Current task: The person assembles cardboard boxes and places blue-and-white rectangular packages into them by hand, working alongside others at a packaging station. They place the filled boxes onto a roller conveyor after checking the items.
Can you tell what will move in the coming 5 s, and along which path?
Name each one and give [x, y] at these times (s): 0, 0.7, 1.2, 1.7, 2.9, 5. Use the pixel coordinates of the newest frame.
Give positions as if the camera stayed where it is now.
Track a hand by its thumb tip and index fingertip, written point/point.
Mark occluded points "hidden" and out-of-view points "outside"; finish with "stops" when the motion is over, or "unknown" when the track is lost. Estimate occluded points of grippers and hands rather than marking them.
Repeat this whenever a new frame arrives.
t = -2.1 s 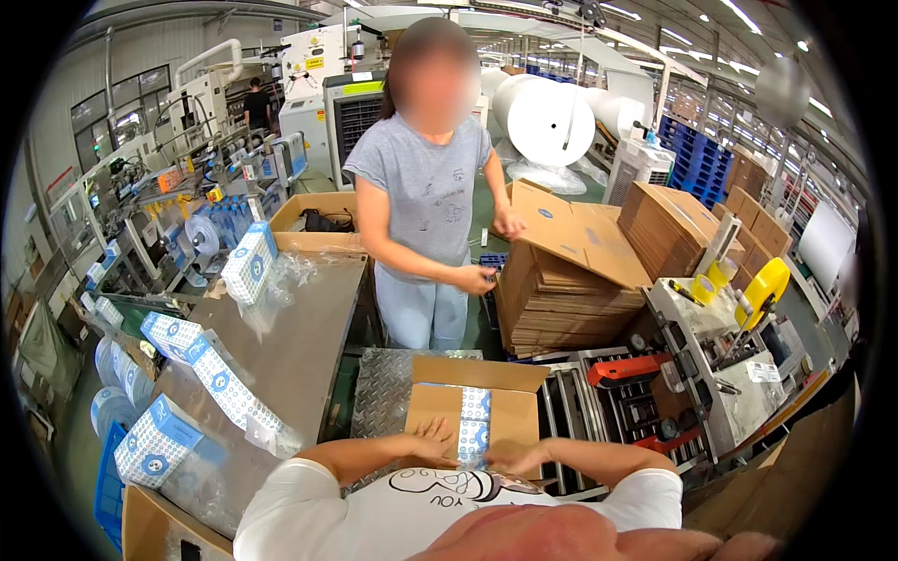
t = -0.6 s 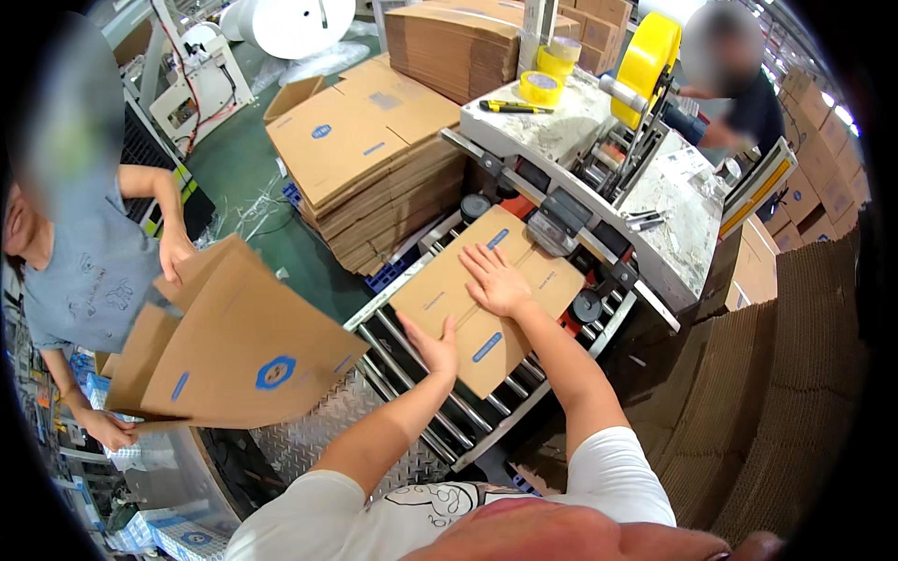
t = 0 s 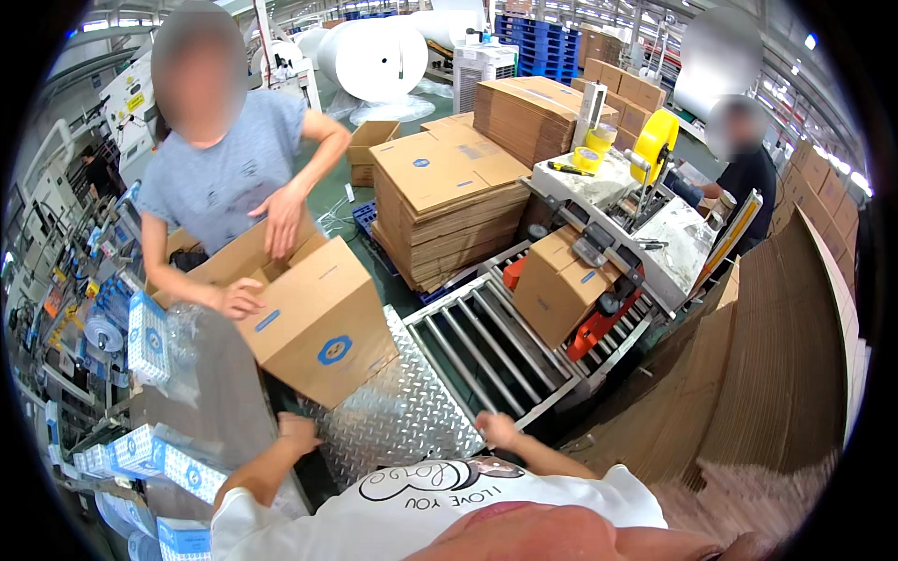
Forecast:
brown cardboard box: hidden [851, 333] hidden hidden [349, 406] [365, 412]
left hand: [324, 442]/[312, 431] [285, 435]/[281, 406] [376, 333]/[343, 230] [424, 472]/[391, 393] [279, 415]/[266, 398] [315, 428]/[288, 416]

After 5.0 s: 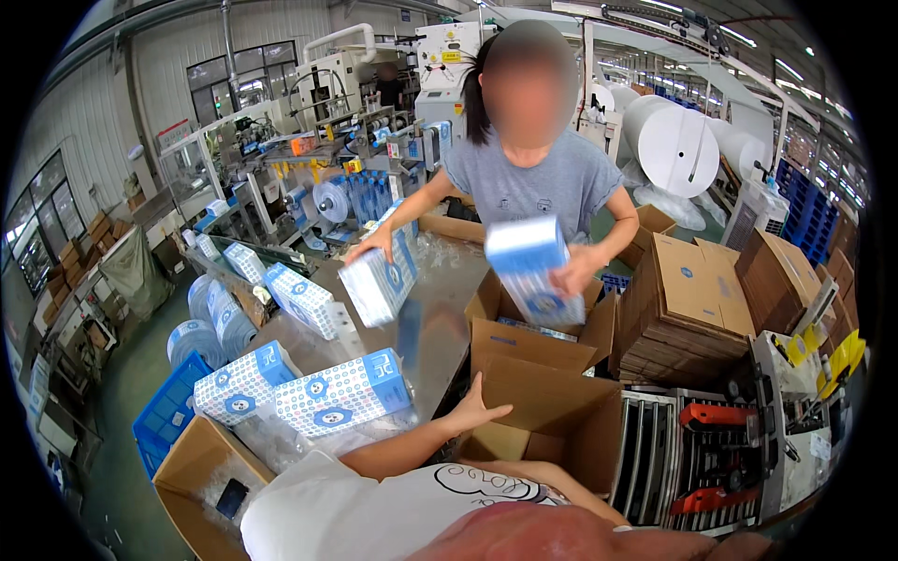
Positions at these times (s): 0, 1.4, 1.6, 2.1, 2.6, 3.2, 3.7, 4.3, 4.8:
brown cardboard box: [540, 421] [504, 429] stops
blue-and-white tissue package: [341, 394] [255, 365] [275, 384] [327, 372] [486, 446] [439, 447] [439, 447] [439, 447] hidden
blue-and-white tissue package: [302, 299] [329, 329] [324, 332] [348, 304] [538, 447] hidden hidden hidden hidden
blue-and-white tissue package: [244, 262] [244, 262] [244, 262] [244, 262] [244, 262] [256, 325] [217, 352] [233, 350] [462, 431]
blue-and-white tissue package: hidden [220, 265] [220, 265] [220, 265] [220, 265] [220, 265] [271, 319] [291, 330] [493, 408]
left hand: [497, 402]/[477, 379] [315, 402]/[295, 362] [303, 413]/[307, 382] [373, 400]/[381, 361] [509, 494]/[522, 484] [350, 383]/[351, 351] [358, 408]/[359, 371] [400, 415]/[390, 369] [494, 498]/[505, 473]
right hand: [508, 451]/[499, 432] [366, 347]/[370, 307] [364, 359]/[366, 313] [431, 321]/[427, 266] [525, 468]/[517, 437] [368, 372]/[362, 329] [334, 333]/[322, 307] [396, 343]/[374, 292] [531, 453]/[522, 416]

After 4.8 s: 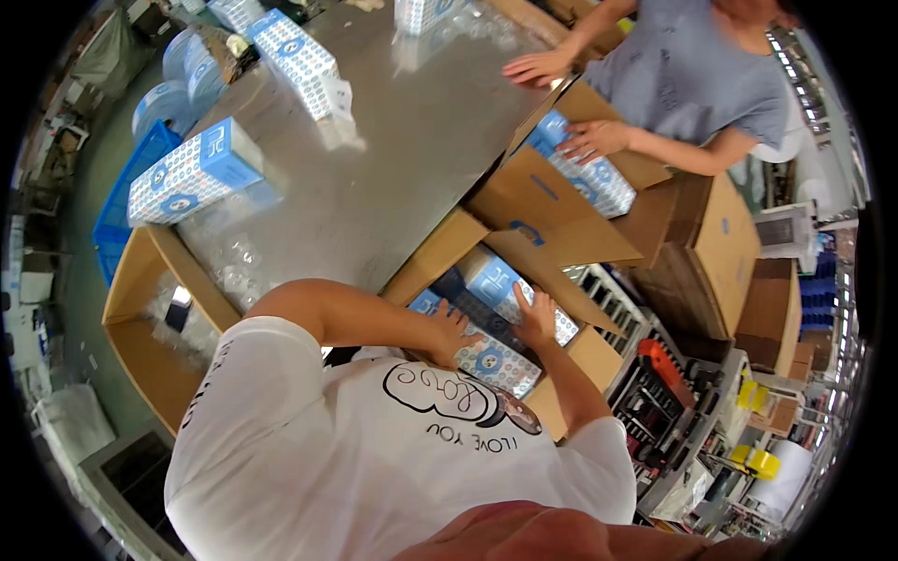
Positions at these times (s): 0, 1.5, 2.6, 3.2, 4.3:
blue-and-white tissue package: hidden hidden [490, 283] hidden [480, 324]
blue-and-white tissue package: hidden hidden [294, 61] [294, 58] [234, 141]
left hand: [459, 367]/[481, 338] [230, 215]/[226, 217] [477, 254]/[471, 265] [345, 275]/[340, 263] [212, 180]/[239, 161]
right hand: [514, 322]/[525, 279] [404, 221]/[405, 217] [479, 250]/[478, 241] [313, 100]/[317, 66] [353, 81]/[365, 44]

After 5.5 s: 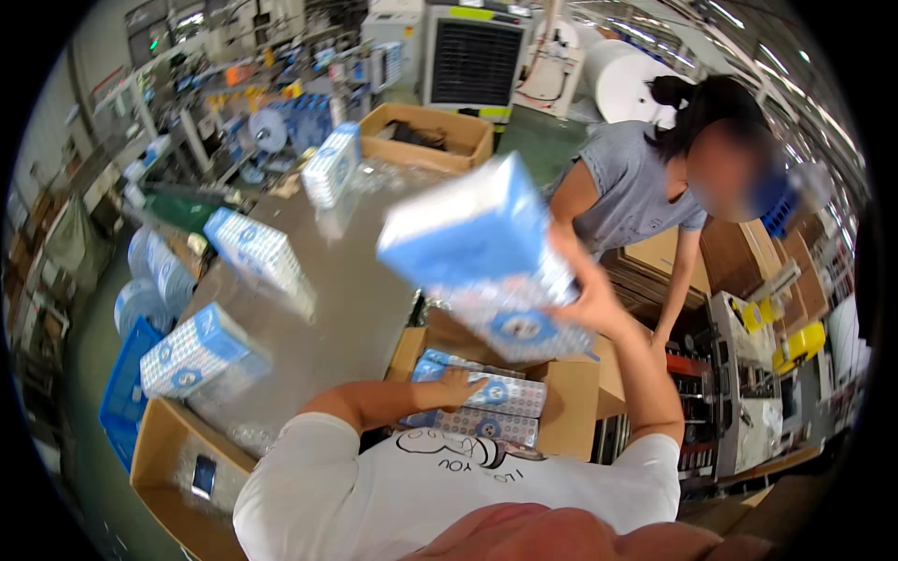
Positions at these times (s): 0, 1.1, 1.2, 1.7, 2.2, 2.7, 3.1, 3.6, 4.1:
brown cardboard box: [498, 393] [515, 393] [514, 387] [533, 389] [521, 395] [521, 389] [551, 384] [643, 394] [667, 393]
blue-and-white tissue package: [480, 384] [536, 368] [536, 368] hidden hidden hidden hidden hidden hidden
blue-and-white tissue package: [484, 262] [520, 397] [520, 397] [520, 397] hidden hidden hidden hidden hidden
left hand: [453, 406]/[487, 378] [433, 346]/[427, 338] [458, 347]/[459, 333] [500, 385]/[494, 355] [495, 362]/[495, 343] [493, 352]/[488, 336] [525, 373]/[515, 368] [629, 381]/[617, 371] [596, 394]/[584, 381]
right hand: [542, 307]/[545, 235] [599, 414]/[610, 415] [569, 414]/[594, 397] [559, 402]/[571, 359] [556, 413]/[573, 394] [581, 399]/[597, 390] [602, 363]/[611, 350] [657, 379]/[668, 364] [553, 438]/[555, 431]

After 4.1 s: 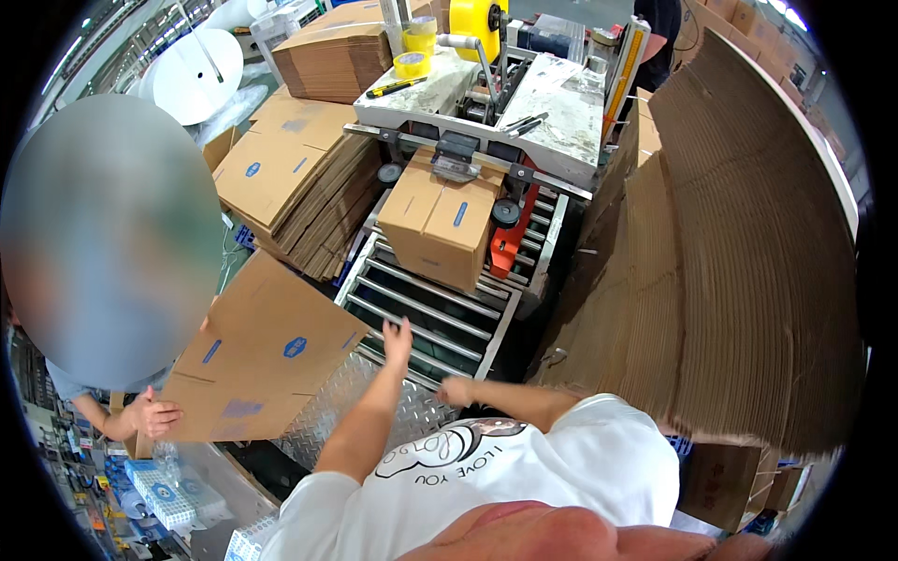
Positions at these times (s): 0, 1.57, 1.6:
left hand: [405, 320]/[389, 321] [304, 523]/[287, 524] [309, 525]/[292, 526]
right hand: [438, 386]/[433, 377] [321, 312]/[353, 261] [322, 338]/[365, 272]

